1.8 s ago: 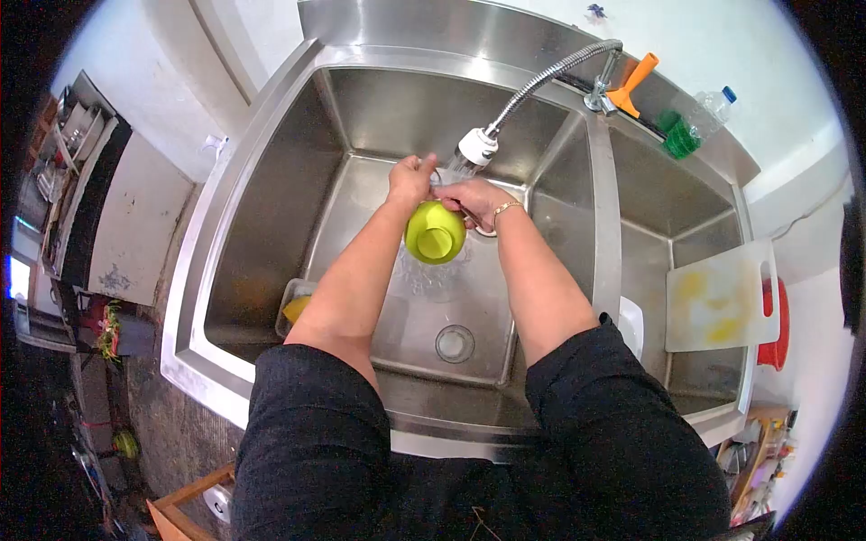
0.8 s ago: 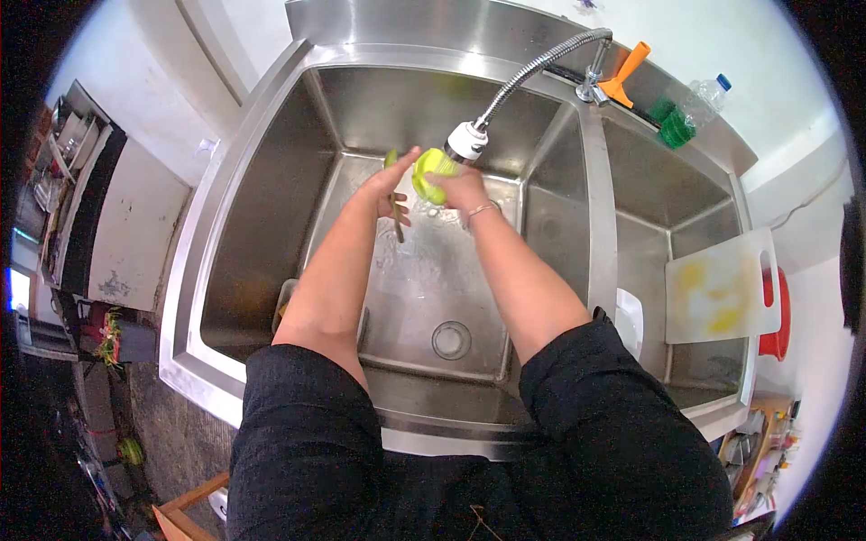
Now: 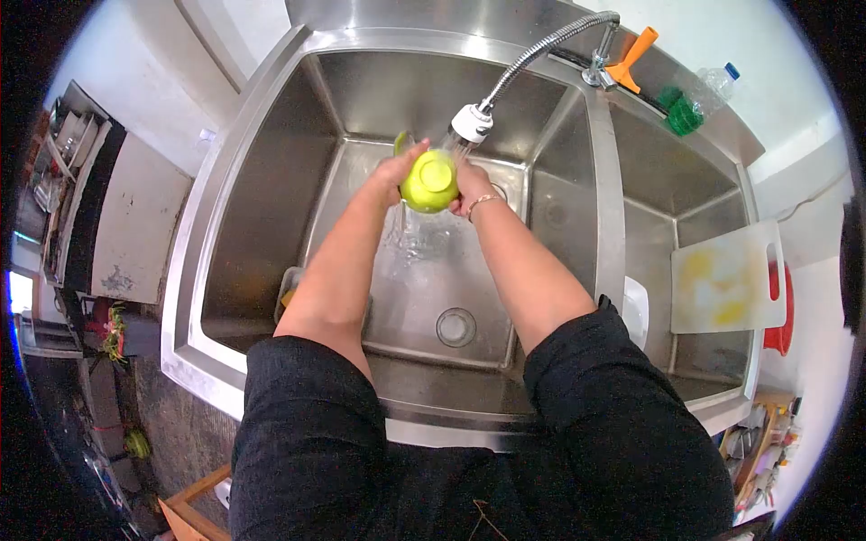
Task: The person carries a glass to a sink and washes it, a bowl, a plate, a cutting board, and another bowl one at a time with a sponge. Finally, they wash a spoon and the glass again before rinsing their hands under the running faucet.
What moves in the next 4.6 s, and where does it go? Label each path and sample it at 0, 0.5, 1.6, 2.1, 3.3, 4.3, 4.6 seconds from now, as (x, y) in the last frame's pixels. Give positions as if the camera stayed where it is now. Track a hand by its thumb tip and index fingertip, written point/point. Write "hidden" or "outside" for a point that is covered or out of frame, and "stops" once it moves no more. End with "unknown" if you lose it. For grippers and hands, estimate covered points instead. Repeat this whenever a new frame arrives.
lime green bowl: (429, 181) (437, 245) (680, 225) (648, 312) (636, 320) stops
metal spoon: (399, 183) (376, 190) (674, 273) (653, 333) (637, 351) hidden hidden
clear drinking glass: (456, 327) (456, 327) (456, 327) (456, 327) (456, 327) (450, 324) (454, 266)
left hand: (424, 142)/(431, 161) (391, 174)/(389, 183) (723, 276)/(688, 274) (659, 270)/(628, 258) (539, 262)/(515, 254) (409, 253)/(393, 235) (409, 214)/(394, 206)
right hand: (449, 147)/(443, 168) (426, 247)/(443, 237) (677, 287)/(689, 274) (660, 346)/(661, 342) (608, 429)/(634, 360) (450, 358)/(454, 344) (453, 274)/(454, 271)

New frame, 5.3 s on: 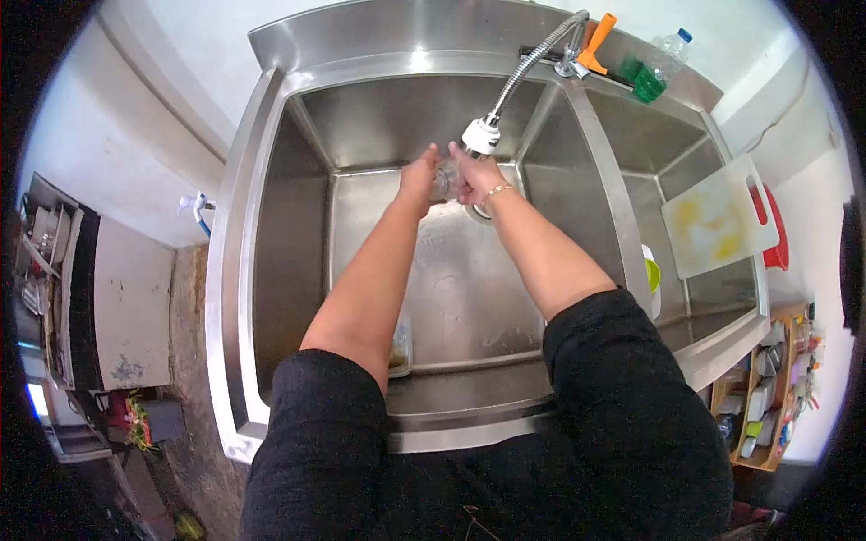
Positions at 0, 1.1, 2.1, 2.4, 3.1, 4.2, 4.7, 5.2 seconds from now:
clear drinking glass: (445, 180) (459, 174) (463, 192) (460, 189) (454, 182) (453, 192) (467, 177) (458, 180)
left hand: (438, 151)/(430, 157) (445, 144)/(461, 154) (465, 162)/(481, 176) (430, 159)/(446, 159) (431, 160)/(442, 164) (445, 169)/(456, 179) (454, 151)/(465, 159) (441, 156)/(458, 162)
right hand: (451, 155)/(454, 166) (456, 193)/(451, 178) (461, 160)/(460, 173) (431, 169)/(433, 162) (464, 157)/(463, 167) (459, 170)/(462, 181) (446, 201)/(439, 188) (467, 200)/(448, 177)

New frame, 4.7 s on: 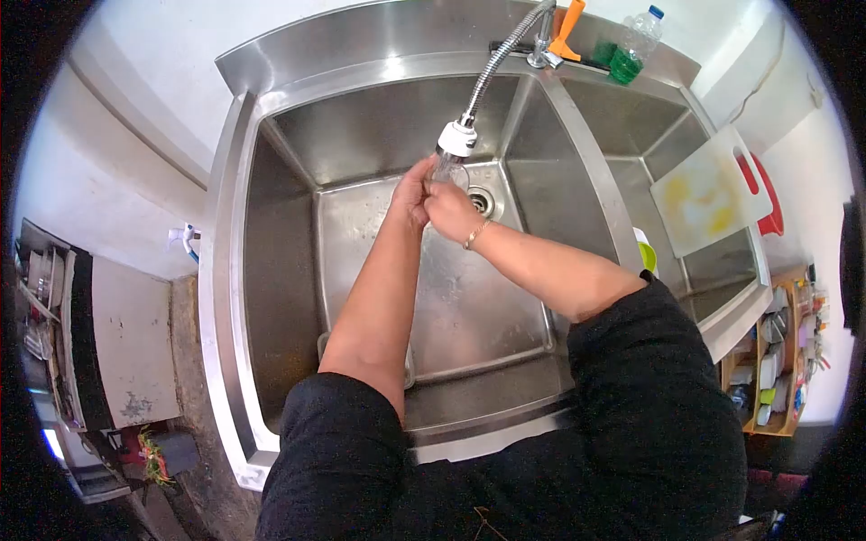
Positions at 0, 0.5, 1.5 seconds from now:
clear drinking glass: (448, 181) (439, 185) (454, 225)
left hand: (432, 157)/(445, 162) (420, 163)/(438, 167) (476, 228)/(452, 230)
right hand: (430, 208)/(421, 195) (451, 204)/(429, 183) (461, 187)/(461, 212)

